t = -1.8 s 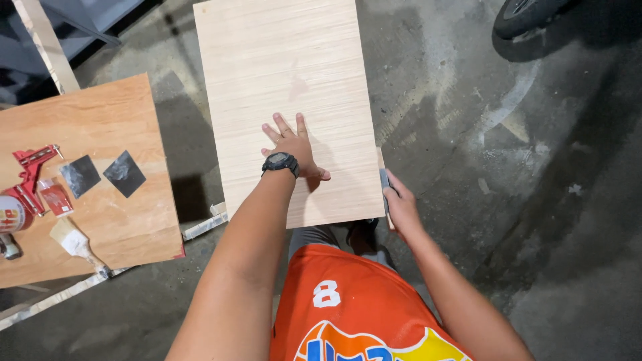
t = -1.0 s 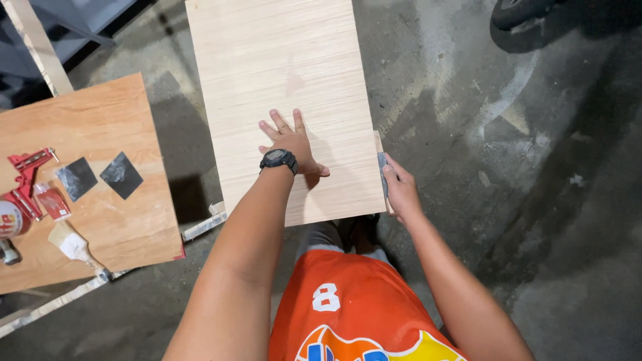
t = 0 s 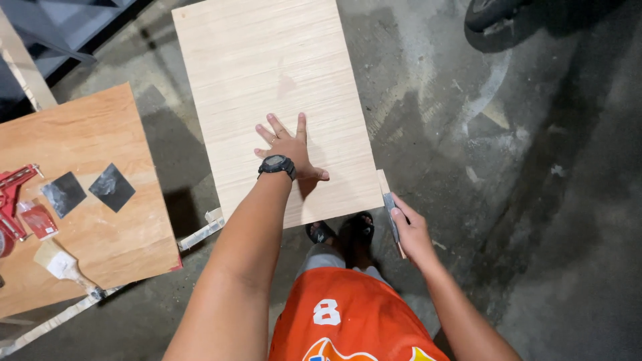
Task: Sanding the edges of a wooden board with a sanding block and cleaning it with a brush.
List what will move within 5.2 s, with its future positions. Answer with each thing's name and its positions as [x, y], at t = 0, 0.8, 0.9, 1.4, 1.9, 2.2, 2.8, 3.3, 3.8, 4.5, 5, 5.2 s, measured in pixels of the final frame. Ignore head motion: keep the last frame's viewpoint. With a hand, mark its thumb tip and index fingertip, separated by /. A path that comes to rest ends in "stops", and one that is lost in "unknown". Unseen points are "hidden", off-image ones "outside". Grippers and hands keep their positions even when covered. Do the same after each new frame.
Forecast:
wooden sanding block with gray sandpaper: [392, 214] [381, 182] [390, 209] [388, 205] [390, 206] [380, 169] [382, 177] [383, 179] [385, 190] [381, 194] [379, 192] [368, 144]
right hand: [394, 210]/[391, 194] [385, 180]/[382, 166] [392, 205]/[389, 190] [390, 201]/[386, 186] [392, 202]/[389, 188] [382, 166]/[379, 154] [386, 173]/[384, 160] [385, 176]/[384, 162] [387, 186]/[385, 174] [383, 191]/[381, 178] [381, 189]/[379, 175] [371, 141]/[369, 130]

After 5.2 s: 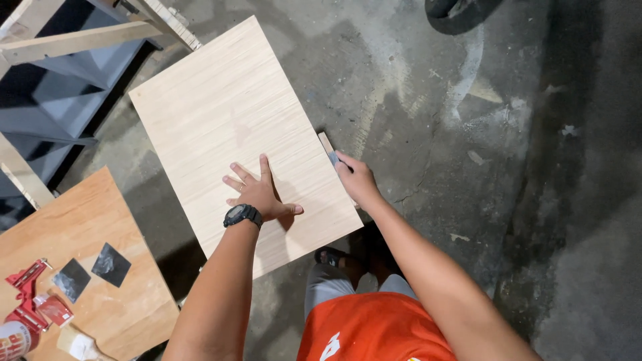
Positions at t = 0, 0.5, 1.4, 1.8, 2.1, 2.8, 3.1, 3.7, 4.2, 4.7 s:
wooden sanding block with gray sandpaper: [338, 167] [336, 163] [345, 171] [352, 183] [333, 146] [350, 178] [333, 142] [342, 164] [336, 163] [330, 158]
right hand: [339, 165]/[336, 152] [337, 157]/[335, 146] [346, 168]/[344, 156] [354, 178]/[352, 165] [333, 144]/[333, 133] [350, 174]/[349, 161] [333, 138]/[332, 127] [342, 161]/[340, 149] [336, 161]/[334, 149] [330, 154]/[330, 143]

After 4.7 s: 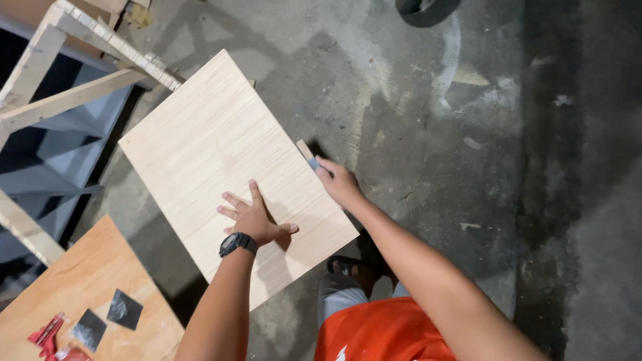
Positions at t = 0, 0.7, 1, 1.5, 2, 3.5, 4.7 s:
wooden sanding block with gray sandpaper: [318, 171] [353, 218] [330, 188] [331, 188] [339, 196] [345, 200] [363, 225]
left hand: [298, 230]/[249, 182] [299, 231]/[252, 181] [299, 231]/[251, 181] [299, 227]/[263, 187] [314, 236]/[262, 190] stops
right hand: [318, 168]/[316, 158] [355, 216]/[350, 200] [331, 183]/[327, 171] [331, 186]/[327, 174] [338, 194]/[336, 181] [344, 199]/[341, 185] [361, 222]/[357, 205]

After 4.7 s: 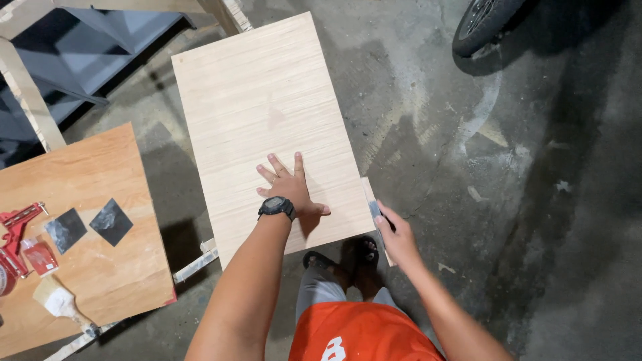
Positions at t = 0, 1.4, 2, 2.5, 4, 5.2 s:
wooden sanding block with gray sandpaper: [377, 220] [368, 192] [377, 217] [379, 220] [377, 226] [362, 193]
right hand: [378, 216]/[377, 200] [369, 189]/[368, 178] [377, 211]/[376, 200] [379, 214]/[379, 202] [378, 221]/[377, 207] [364, 189]/[363, 178]

